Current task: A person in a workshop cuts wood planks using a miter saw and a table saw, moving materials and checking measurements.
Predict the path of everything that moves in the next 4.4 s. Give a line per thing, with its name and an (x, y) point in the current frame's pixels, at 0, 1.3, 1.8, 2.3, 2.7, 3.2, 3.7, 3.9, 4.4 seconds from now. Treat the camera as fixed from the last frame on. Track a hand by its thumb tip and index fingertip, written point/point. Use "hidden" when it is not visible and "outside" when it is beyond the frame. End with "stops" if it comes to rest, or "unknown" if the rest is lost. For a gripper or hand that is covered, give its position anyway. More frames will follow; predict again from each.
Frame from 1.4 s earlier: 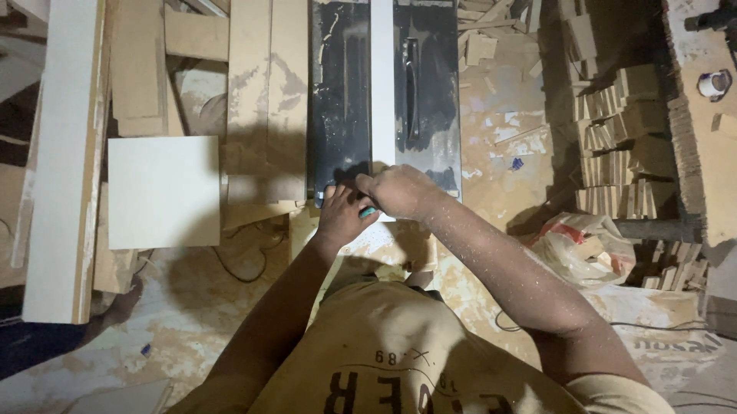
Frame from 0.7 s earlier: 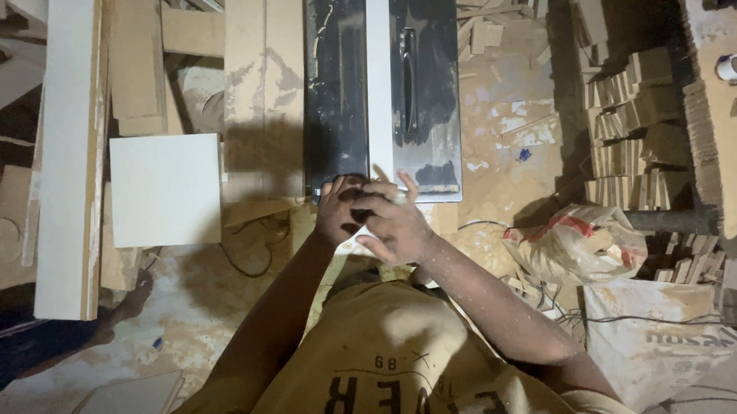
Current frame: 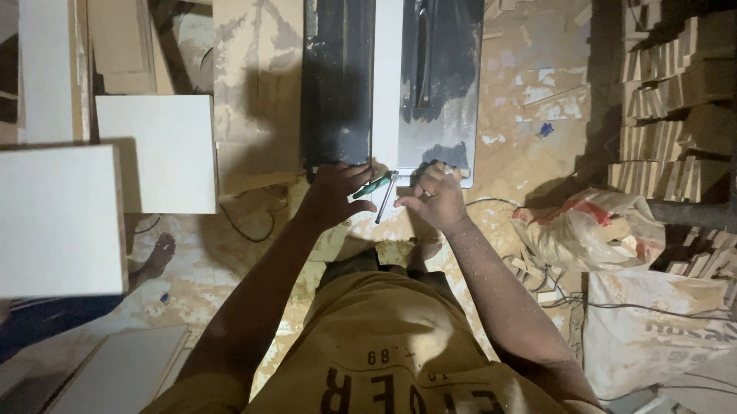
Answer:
long white wooden fence strip: (387, 75) (380, 77) (380, 74) (383, 76) (383, 74) (383, 62) (384, 25) (384, 25) (386, 36)
green C-clamp: (378, 185) (366, 184) (370, 183) (368, 184) (368, 183) (364, 183) (366, 188) (372, 192) (379, 209)
left hand: (379, 210)/(376, 175) (375, 205)/(370, 181) (374, 205)/(366, 186) (373, 206)/(366, 185) (371, 207)/(363, 186) (371, 212)/(360, 184) (373, 208)/(362, 186) (367, 207)/(373, 186) (347, 212)/(367, 198)
right hand: (398, 202)/(419, 197) (385, 202)/(419, 195) (388, 200)/(419, 195) (384, 200)/(419, 195) (382, 198)/(420, 192) (396, 204)/(422, 194) outside outside outside

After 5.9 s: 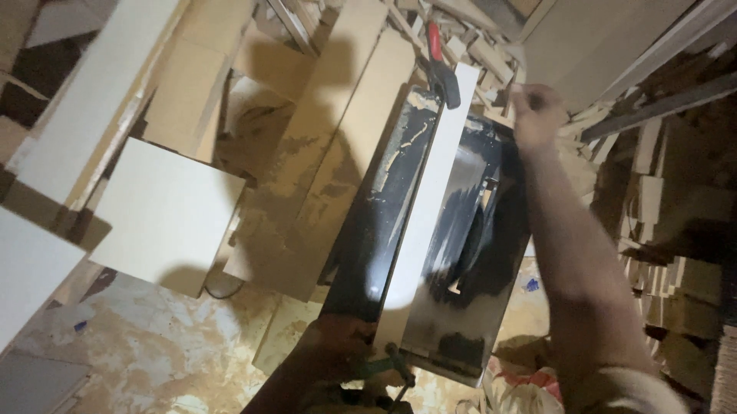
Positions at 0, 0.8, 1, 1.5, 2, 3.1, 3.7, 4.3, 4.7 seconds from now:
long white wooden fence strip: (428, 209) (428, 209) (428, 209) (411, 229) (410, 246) (406, 241) (408, 238) (407, 243) (407, 247)
green C-clamp: (382, 366) (377, 332) (373, 328) (371, 335) (377, 350) (371, 341) (370, 331) (372, 332) (371, 337)
left hand: (375, 369)/(372, 356) (366, 363)/(365, 324) (364, 359)/(364, 321) (365, 362)/(358, 336) (371, 365)/(361, 350) (364, 350)/(360, 329) (363, 345)/(356, 332) (360, 345)/(355, 332) (365, 350)/(357, 334)
right hand: (515, 84)/(514, 91) (387, 371)/(398, 357) (382, 365)/(409, 361) (379, 357)/(411, 357) (375, 358)/(407, 356) (386, 376)/(380, 387) (372, 332)/(370, 313) (369, 342)/(367, 311) (366, 346)/(371, 317)

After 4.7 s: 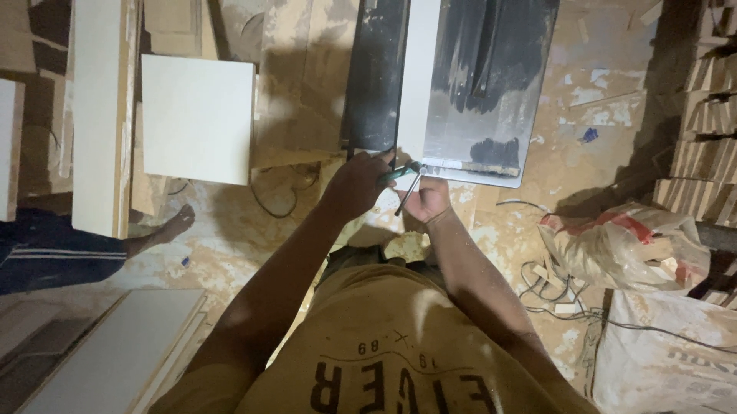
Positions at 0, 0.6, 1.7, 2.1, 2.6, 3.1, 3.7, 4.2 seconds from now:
long white wooden fence strip: (418, 71) (419, 71) (409, 66) (407, 63) (404, 57) (395, 60) (394, 58) (390, 66)
green C-clamp: (404, 173) (403, 172) (389, 172) (385, 172) (383, 174) (370, 172) stops
left hand: (400, 182)/(390, 173) (396, 181)/(387, 174) (381, 181)/(373, 178) (383, 176)/(375, 172) (381, 182)/(374, 172) (369, 178)/(364, 169) stops
right hand: (403, 184)/(401, 157) (405, 176)/(401, 164) (398, 188)/(405, 190) (392, 192)/(407, 178) (399, 190)/(418, 188) (394, 192)/(421, 190) (390, 190)/(417, 187) (387, 188)/(416, 185)

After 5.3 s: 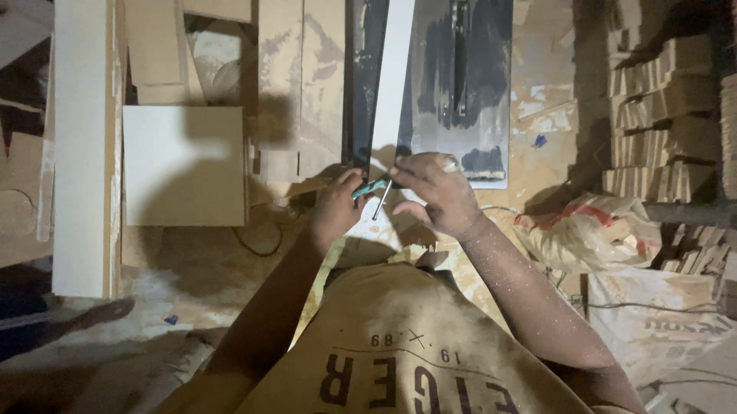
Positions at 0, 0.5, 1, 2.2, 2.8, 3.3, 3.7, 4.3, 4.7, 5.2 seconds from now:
long white wooden fence strip: (393, 76) (388, 56) (388, 56) (400, 78) (391, 81) (413, 73) (420, 81) (398, 80) (391, 62) (391, 61)
green C-clamp: (372, 187) (373, 189) (363, 187) (371, 204) stops
left hand: (365, 196)/(361, 188) (362, 198)/(363, 186) (356, 215)/(355, 195) (343, 95)/(342, 75) (344, 94)/(340, 79) (354, 101)/(341, 76) (359, 111)/(343, 76) (348, 97)/(344, 84) (352, 91)/(345, 75) (352, 85)/(345, 75)
right hand: (390, 212)/(391, 174) (370, 202)/(395, 185) (376, 175)/(399, 172) outside outside outside outside outside outside outside

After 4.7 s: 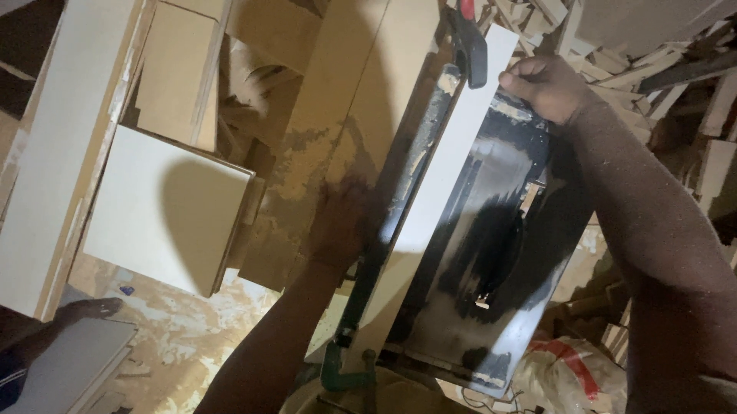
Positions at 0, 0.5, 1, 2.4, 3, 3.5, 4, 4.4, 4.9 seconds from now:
right hand: (498, 78)/(505, 93) (499, 78)/(508, 94) (494, 77)/(522, 104) (490, 76)/(523, 108) (483, 105)/(490, 105) (486, 96)/(478, 92) (491, 76)/(499, 98) (493, 75)/(494, 90) (495, 73)/(501, 98)

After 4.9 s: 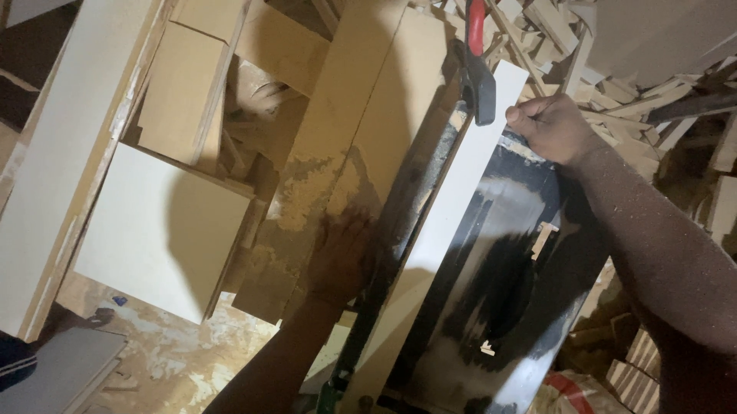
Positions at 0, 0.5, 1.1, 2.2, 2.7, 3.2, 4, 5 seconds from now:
long white wooden fence strip: (436, 235) (432, 231) (427, 224) (425, 224) (425, 224) (425, 224) (425, 224) (433, 219)
right hand: (509, 107)/(513, 132) (503, 111)/(542, 139) (498, 109)/(539, 138) (504, 120)/(528, 137) (502, 136)/(508, 140) (504, 140)/(503, 144) (506, 139)/(506, 147) (512, 83)/(504, 64)

